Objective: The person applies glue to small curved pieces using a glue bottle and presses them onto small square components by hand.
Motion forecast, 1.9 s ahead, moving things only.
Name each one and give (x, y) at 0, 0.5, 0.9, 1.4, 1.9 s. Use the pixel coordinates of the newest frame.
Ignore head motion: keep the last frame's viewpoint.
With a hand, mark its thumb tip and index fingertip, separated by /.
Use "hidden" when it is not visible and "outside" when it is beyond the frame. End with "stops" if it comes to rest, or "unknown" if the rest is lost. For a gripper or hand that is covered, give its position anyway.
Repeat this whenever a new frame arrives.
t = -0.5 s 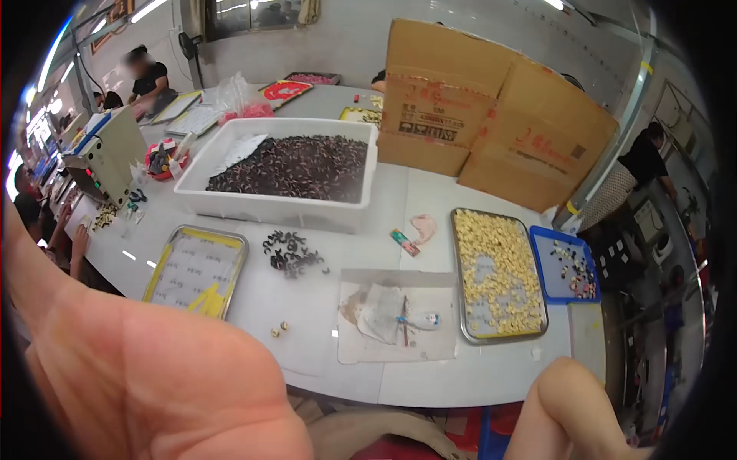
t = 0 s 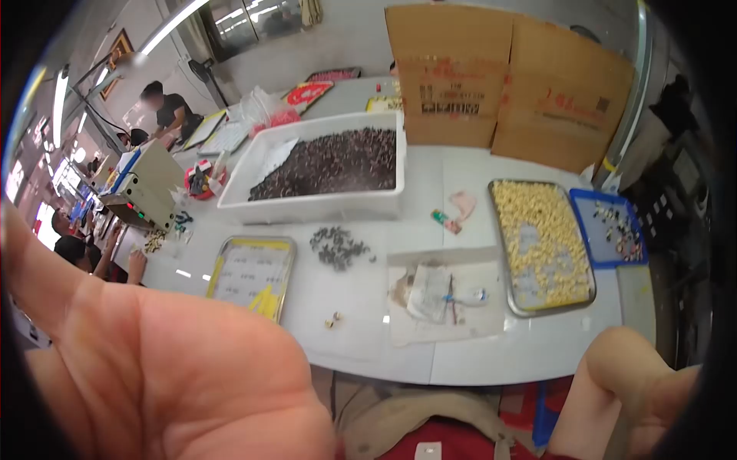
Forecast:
left hand: outside (261, 423)/(193, 419) (271, 428)/(208, 426) unknown

